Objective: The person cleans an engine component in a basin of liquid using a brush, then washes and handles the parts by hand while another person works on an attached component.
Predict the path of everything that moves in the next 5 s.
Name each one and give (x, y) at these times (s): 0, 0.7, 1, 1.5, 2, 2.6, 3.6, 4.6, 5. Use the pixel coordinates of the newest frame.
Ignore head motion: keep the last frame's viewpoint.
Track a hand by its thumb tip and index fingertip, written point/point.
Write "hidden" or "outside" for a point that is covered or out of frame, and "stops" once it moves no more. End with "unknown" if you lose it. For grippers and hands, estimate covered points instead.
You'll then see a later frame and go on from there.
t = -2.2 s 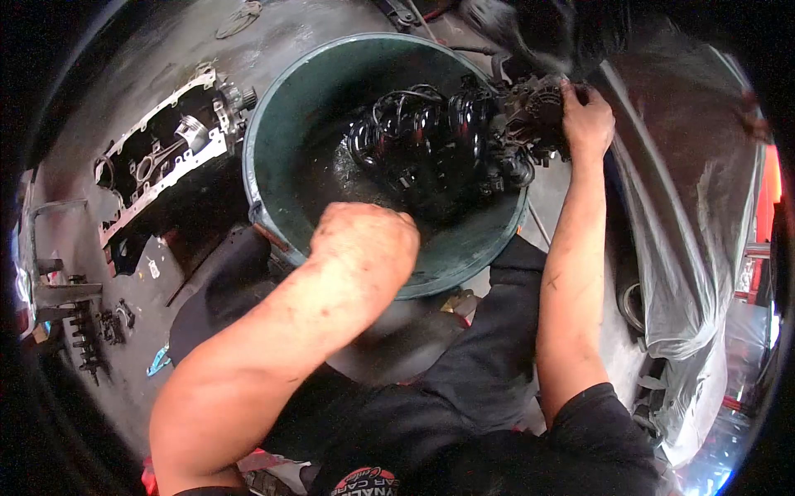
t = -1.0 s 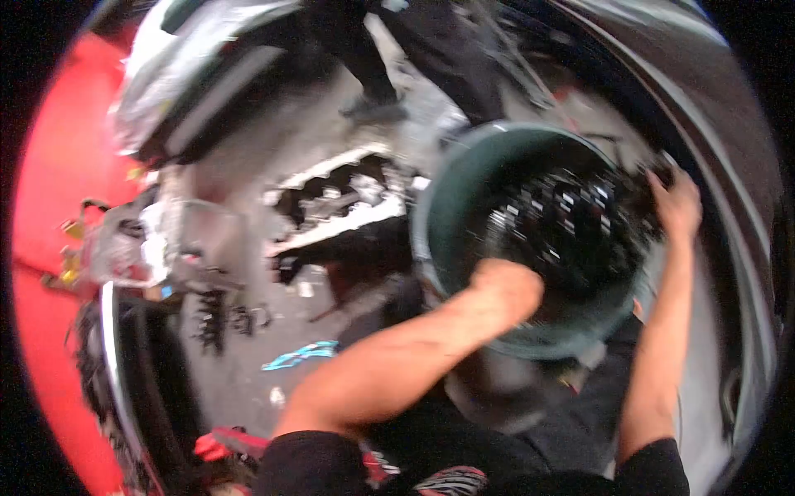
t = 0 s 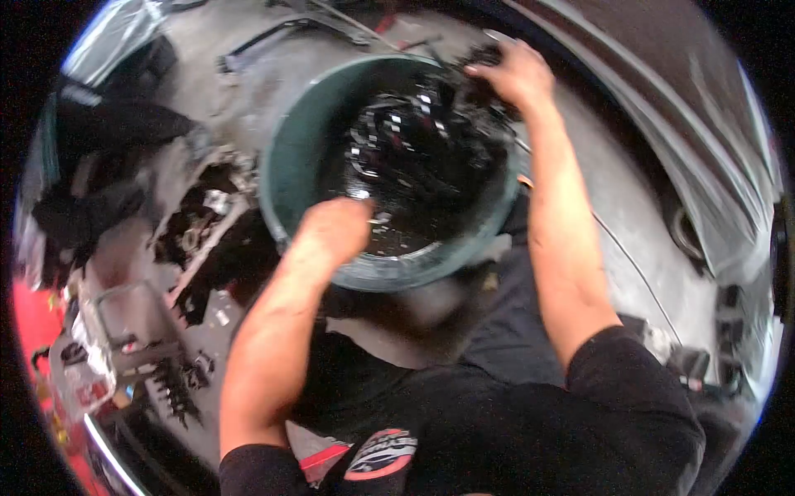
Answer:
black intake manifold with throttle body: (429, 130) (437, 138) (434, 138) (430, 134) (436, 124) (443, 126) (431, 131) (410, 155) (368, 149)
left hand: (359, 219)/(362, 217) (358, 219)/(372, 207) (361, 214)/(366, 211) (369, 218)/(370, 221) (369, 215)/(368, 218) (369, 215)/(371, 213) (383, 229)/(380, 232) (383, 234)/(381, 234) (390, 246)/(387, 243)
right hand: (472, 71)/(500, 48) (484, 45)/(503, 45) (487, 44)/(503, 45) (480, 43)/(504, 41) (500, 31)/(514, 41) (513, 32)/(511, 49) (488, 99)/(503, 52) (487, 138)/(481, 91) (426, 109)/(394, 69)

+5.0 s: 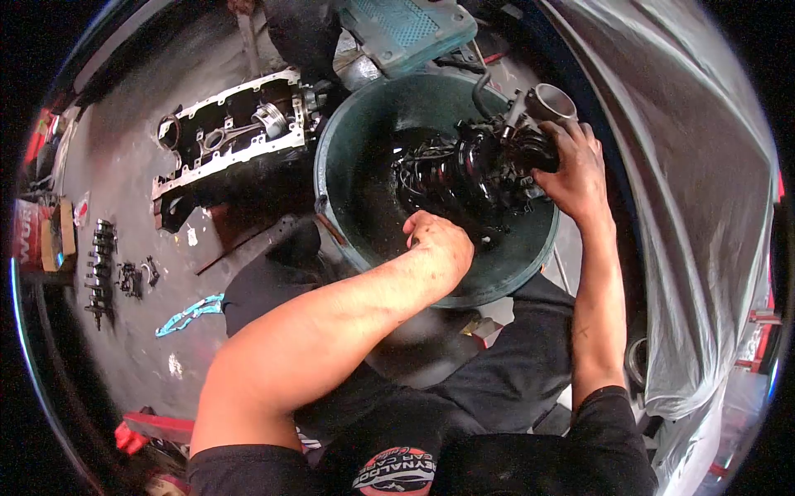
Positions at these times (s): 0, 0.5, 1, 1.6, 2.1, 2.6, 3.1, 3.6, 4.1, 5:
black intake manifold with throttle body: (478, 167) (461, 143) (486, 150) (509, 149) (496, 141) (541, 170) (539, 164) (497, 139) (479, 146) (489, 152)
left hand: (440, 260)/(433, 255) (452, 264)/(450, 254) (453, 250)/(445, 248) (459, 235)/(450, 237) (462, 241)/(452, 241) (446, 246)/(436, 247) (460, 247)/(453, 241) (466, 244)/(455, 245) (447, 271)/(442, 269) (452, 278)/(444, 274)
right hand: (545, 169)/(547, 123) (525, 117)/(508, 69) (521, 106)/(505, 61) (530, 59)/(542, 56) (530, 51)/(552, 59) (536, 56)/(545, 61) (515, 58)/(555, 60) (523, 56)/(560, 55) (514, 50)/(546, 46) (520, 55)/(536, 52)

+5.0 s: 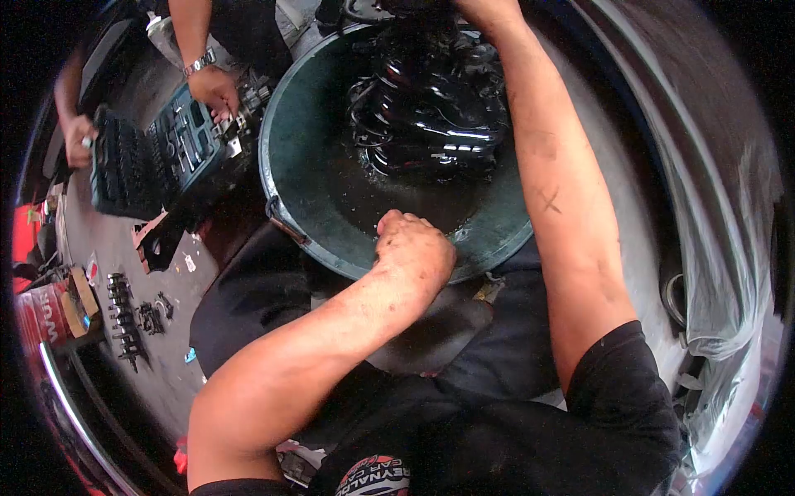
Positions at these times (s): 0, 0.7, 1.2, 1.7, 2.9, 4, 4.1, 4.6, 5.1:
black intake manifold with throttle body: (429, 93) (480, 96) (479, 95) (475, 92) (474, 90) (468, 87) stops
left hand: (423, 259)/(415, 254) (409, 260)/(401, 253) (430, 246)/(435, 220) (440, 243)/(451, 216) (454, 247)/(467, 215) (435, 246)/(439, 219) (433, 248)/(439, 220) (433, 247)/(439, 220) (439, 244)/(446, 213)

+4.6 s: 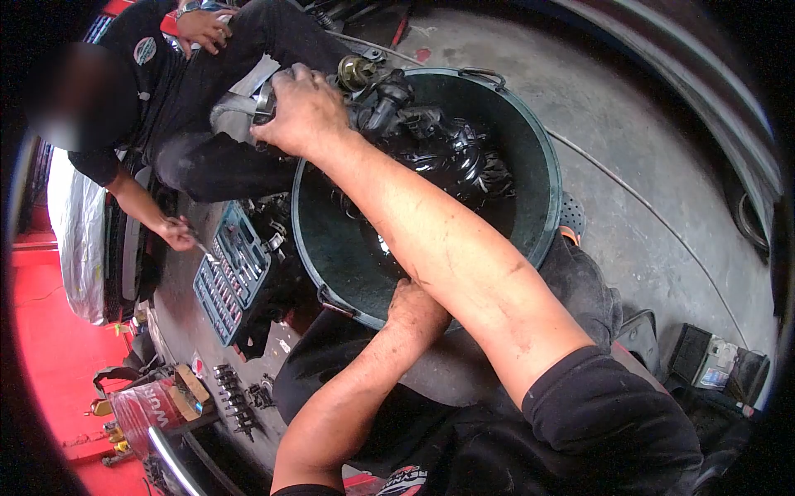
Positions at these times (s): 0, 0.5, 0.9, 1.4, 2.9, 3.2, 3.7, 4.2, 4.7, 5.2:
black intake manifold with throttle body: (404, 146) (403, 143) hidden hidden (385, 153) (380, 145) (383, 145) (392, 146) (388, 143) (382, 146)
left hand: (449, 291)/(449, 264) (448, 288)/(448, 258) (324, 211)/(314, 192) (286, 167)/(245, 114) (312, 214)/(277, 191) (379, 280)/(373, 243) (430, 306)/(433, 280) (444, 313)/(445, 293) (439, 311)/(440, 292) (437, 315)/(437, 292)
right hand: (257, 131)/(281, 82) (254, 137)/(277, 90) (251, 141)/(277, 89) (252, 88)/(277, 83) (398, 62)/(401, 74) (397, 58)/(394, 69) (399, 60)/(397, 72) (412, 60)/(411, 71) (408, 58)/(405, 69) (399, 57)/(397, 70)

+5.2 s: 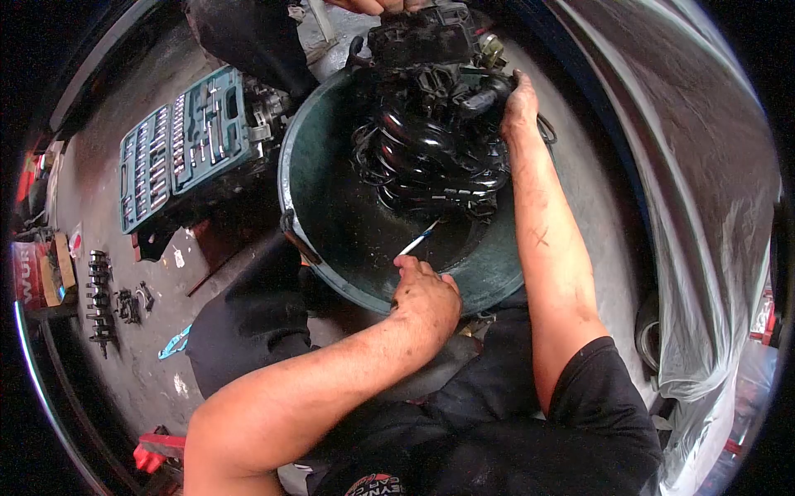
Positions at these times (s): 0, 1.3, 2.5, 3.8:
left hand: (433, 301)/(436, 278) (436, 298)/(439, 277) (434, 297)/(436, 275) (473, 107)/(481, 111)

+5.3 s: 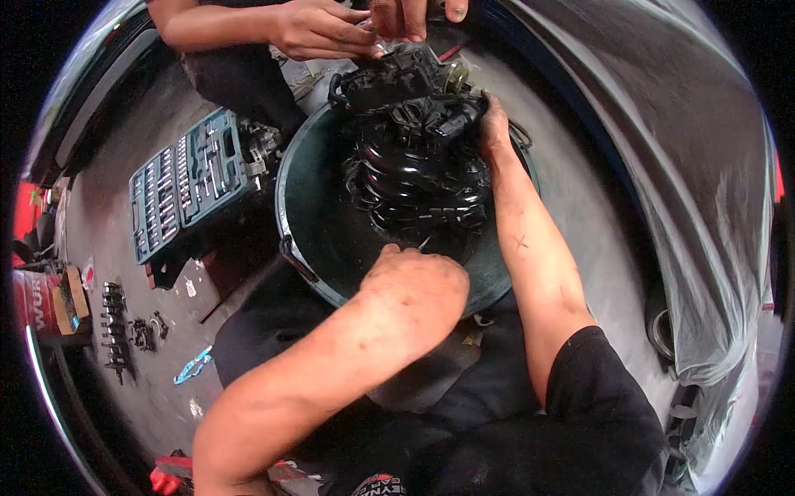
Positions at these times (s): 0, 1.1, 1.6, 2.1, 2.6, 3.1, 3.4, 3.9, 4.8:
black intake manifold with throttle body: (416, 146) (429, 140) (425, 137) (425, 145) (427, 150) (429, 149) (420, 140) (419, 139) (403, 130)
left hand: (442, 295)/(434, 281) (417, 190)/(414, 156) (380, 166)/(383, 134) (405, 178)/(396, 142) (407, 182)/(398, 145) (394, 176)/(393, 142) (380, 166)/(380, 130) (376, 167)/(376, 130) (374, 168)/(371, 129)
right hand: (487, 92)/(471, 95) (493, 100)/(477, 99) (485, 91)/(473, 97) (477, 95)/(471, 100) (479, 97)/(472, 103) (484, 102)/(477, 113) (472, 88)/(464, 99) (473, 86)/(462, 96) (466, 86)/(459, 93)

